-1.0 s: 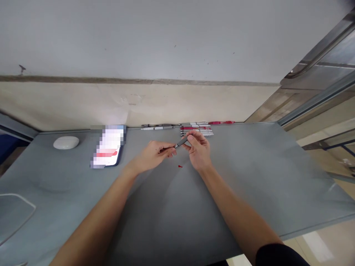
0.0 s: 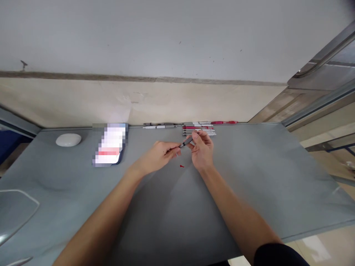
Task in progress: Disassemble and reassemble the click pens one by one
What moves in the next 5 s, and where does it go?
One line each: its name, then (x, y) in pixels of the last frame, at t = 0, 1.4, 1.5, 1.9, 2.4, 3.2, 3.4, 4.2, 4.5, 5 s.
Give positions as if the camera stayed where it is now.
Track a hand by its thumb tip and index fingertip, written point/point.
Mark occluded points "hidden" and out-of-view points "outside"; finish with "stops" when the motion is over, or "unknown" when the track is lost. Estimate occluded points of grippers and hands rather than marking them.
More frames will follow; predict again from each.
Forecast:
dark grey click pen: (182, 145) (182, 147) (182, 146) (182, 148) (183, 144) (184, 145) (182, 140) (177, 133) (184, 137) (204, 141)
left hand: (179, 149)/(180, 156) (181, 151)/(179, 160) (181, 150)/(179, 156) (180, 151)/(178, 160) (181, 149)/(179, 154) (183, 149)/(181, 154) (181, 145)/(181, 145) (183, 132)/(182, 131) (182, 143)/(181, 135) (169, 148)/(170, 139)
right hand: (194, 134)/(197, 135) (193, 135)/(196, 136) (194, 133)/(197, 136) (194, 135)/(196, 135) (195, 133)/(198, 135) (195, 135)/(199, 136) (197, 133)/(197, 131) (192, 134)/(194, 130) (208, 122)/(207, 123) (228, 130)/(219, 136)

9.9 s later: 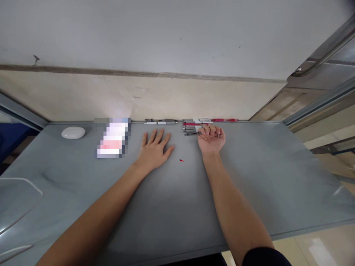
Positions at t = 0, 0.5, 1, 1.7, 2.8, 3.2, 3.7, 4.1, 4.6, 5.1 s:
dark grey click pen: (201, 133) (201, 134) (190, 137) (183, 138) (197, 131) (198, 131) (199, 131) (205, 130) stops
left hand: (173, 147)/(170, 134) (172, 147)/(170, 134) (175, 144)/(178, 136) (172, 141)/(175, 139) (171, 144)/(170, 135) (171, 144)/(170, 135) (171, 144)/(170, 135) (170, 144)/(169, 134) (169, 146)/(169, 136) (165, 127)/(168, 125)
right hand: (219, 128)/(218, 135) (226, 127)/(218, 135) (216, 124)/(206, 135) (187, 141)/(179, 137) (198, 133)/(193, 132) (200, 133)/(192, 132) (198, 134)/(191, 132) (186, 143)/(183, 139) (184, 149)/(179, 143) (185, 149)/(180, 143)

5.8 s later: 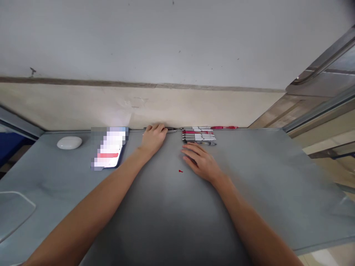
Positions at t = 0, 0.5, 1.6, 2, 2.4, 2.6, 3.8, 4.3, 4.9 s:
white click pen: (163, 131) (168, 141) (174, 156) (175, 158) (174, 159) (173, 158) (174, 155) stops
left hand: (162, 133)/(165, 134) (171, 140)/(174, 140) (178, 153)/(179, 153) (179, 157)/(179, 157) (178, 157)/(179, 161) (177, 154)/(179, 156) (178, 155)/(178, 162) (178, 156)/(179, 155) (177, 156)/(179, 156)
right hand: (186, 158)/(179, 152) (188, 155)/(181, 150) (186, 139)/(189, 138) (185, 140)/(189, 140) (185, 141)/(187, 140) (187, 140)/(190, 140) stops

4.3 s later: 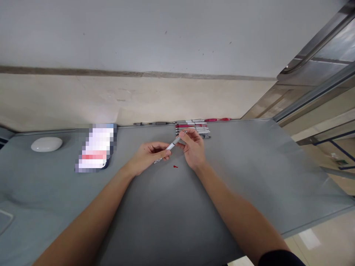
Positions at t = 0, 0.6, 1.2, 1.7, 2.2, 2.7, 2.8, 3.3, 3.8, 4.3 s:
left hand: (171, 151)/(172, 151) (170, 151)/(172, 152) (170, 151)/(172, 152) (171, 152)/(173, 151) (170, 151)/(172, 151) (171, 150)/(172, 158) (172, 150)/(173, 153) (171, 150)/(172, 156) (171, 150)/(171, 158) (173, 151)/(173, 151)

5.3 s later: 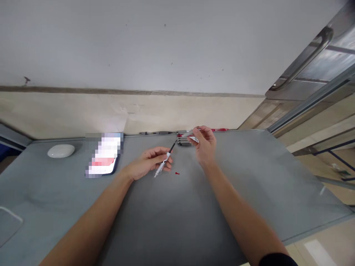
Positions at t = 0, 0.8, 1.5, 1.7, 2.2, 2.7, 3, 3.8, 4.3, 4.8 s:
grey upper pen barrel with clip: (190, 135) (174, 138) (174, 140) stops
black ink refill: (172, 148) (168, 143) (168, 143) (170, 142) (180, 149) (181, 151) (182, 151) (195, 146) (193, 154) (192, 156)
left hand: (169, 156)/(172, 154) (165, 152)/(167, 148) (166, 152)/(168, 149) (167, 152)/(169, 149) (175, 157)/(178, 154) (177, 158)/(178, 155) (179, 157)/(180, 156) (166, 150)/(169, 149) (159, 152)/(162, 147) (160, 154)/(161, 147)
right hand: (194, 130)/(198, 130) (176, 144)/(173, 146) (175, 145)/(173, 145) (177, 144)/(177, 141) (189, 144)/(191, 143) (186, 147)/(188, 145) (186, 147)/(187, 144) (203, 135)/(200, 131) (195, 143)/(192, 140) (195, 145)/(191, 142)

